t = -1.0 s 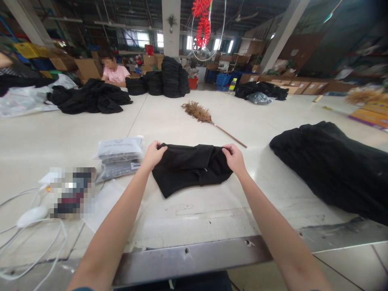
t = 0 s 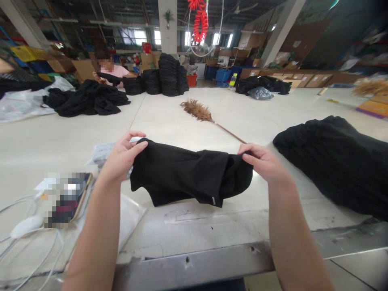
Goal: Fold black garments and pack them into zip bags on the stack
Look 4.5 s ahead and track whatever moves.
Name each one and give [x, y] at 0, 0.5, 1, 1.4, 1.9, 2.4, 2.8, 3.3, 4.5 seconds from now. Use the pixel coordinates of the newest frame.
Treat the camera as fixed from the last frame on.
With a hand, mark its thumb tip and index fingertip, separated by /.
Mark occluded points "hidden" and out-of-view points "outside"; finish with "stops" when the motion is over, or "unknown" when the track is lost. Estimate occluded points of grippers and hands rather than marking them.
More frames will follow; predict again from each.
black garment with white logo: [190, 174] [193, 179] [184, 188] [184, 189] [185, 189] [184, 186] [186, 189] [183, 179] [189, 181]
left hand: [148, 145]/[145, 136] [190, 172]/[185, 161] [180, 167]/[181, 166] [180, 172]/[185, 163] [181, 163]/[187, 164] [180, 160]/[182, 156] [192, 169]/[187, 159] [179, 190]/[176, 187] [171, 202]/[169, 196]
right hand: [238, 154]/[234, 153] [217, 166]/[215, 161] [208, 160]/[206, 164] [198, 159]/[198, 161] [200, 163]/[196, 160] [203, 157]/[199, 157] [208, 173]/[207, 171] [203, 189]/[205, 189] [185, 164]/[185, 159]

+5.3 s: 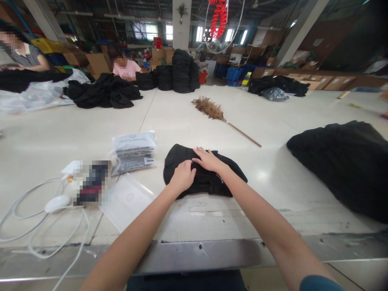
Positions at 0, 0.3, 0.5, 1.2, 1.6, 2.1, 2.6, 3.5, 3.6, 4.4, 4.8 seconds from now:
black garment with white logo: [203, 175] [207, 176] [207, 176] [201, 171] [197, 173] [199, 167] stops
frosted Rockbros zip bag: [133, 141] [133, 141] [133, 141] [133, 141] [133, 141] [131, 143] [131, 140] [188, 193] [189, 193] [193, 210] [203, 220]
flat translucent zip bag: [127, 201] [127, 201] [127, 201] [127, 201] [127, 201] [126, 199] [123, 193] [127, 192] stops
left hand: [196, 172]/[194, 165] [209, 196]/[207, 179] [208, 192]/[204, 176] [191, 172]/[186, 161] [180, 184]/[179, 173] [147, 196]/[144, 181] [143, 179]/[138, 170] [167, 184]/[165, 173] [167, 181]/[168, 174] [208, 183]/[210, 185] [219, 199]/[215, 200]
right hand: [193, 160]/[191, 151] [196, 163]/[193, 153] [198, 160]/[196, 150] [238, 165]/[236, 163] [204, 160]/[203, 156] [145, 152]/[139, 140] [152, 138]/[144, 133] [214, 192]/[209, 189] [212, 178]/[209, 177] [210, 187]/[216, 189] [220, 199]/[225, 205]

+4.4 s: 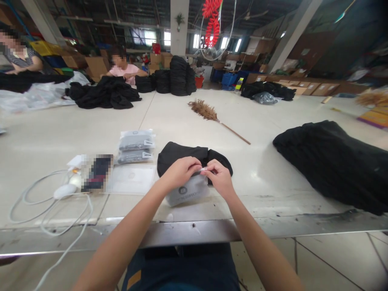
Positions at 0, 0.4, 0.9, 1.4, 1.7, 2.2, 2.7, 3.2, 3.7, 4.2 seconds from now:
frosted Rockbros zip bag: [187, 191] [196, 199] [192, 182] [186, 188] [181, 190] [180, 191] [186, 180] [181, 174] [167, 181] [137, 179]
small folded black garment: hidden hidden hidden [187, 181] [186, 186] [186, 185] [192, 163] [203, 140] [201, 152] [187, 154]
left hand: [199, 167]/[201, 170] [208, 180]/[205, 182] [167, 175]/[168, 176] [178, 189]/[178, 179] [182, 200]/[180, 178] [180, 199]/[179, 176] [175, 184]/[172, 182] [170, 180]/[169, 178] [149, 181]/[149, 172] [127, 183]/[119, 180]
right hand: [201, 171]/[206, 174] [209, 181]/[213, 186] [218, 172]/[219, 176] [198, 182]/[197, 183] [190, 193]/[188, 181] [189, 190]/[185, 188] [194, 171]/[191, 163] [206, 140]/[205, 139] [205, 148]/[204, 147] [160, 170]/[160, 161]

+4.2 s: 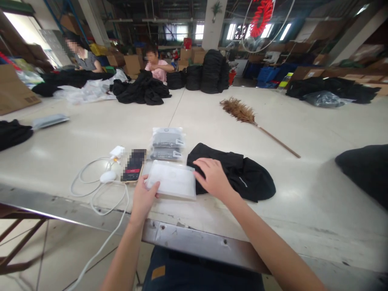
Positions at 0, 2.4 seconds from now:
frosted Rockbros zip bag: [171, 179] [159, 174]
small folded black garment: [227, 162] [200, 184]
left hand: [160, 181]/[153, 177] [189, 166]/[185, 159]
right hand: [195, 175]/[194, 164] [196, 208]/[189, 192]

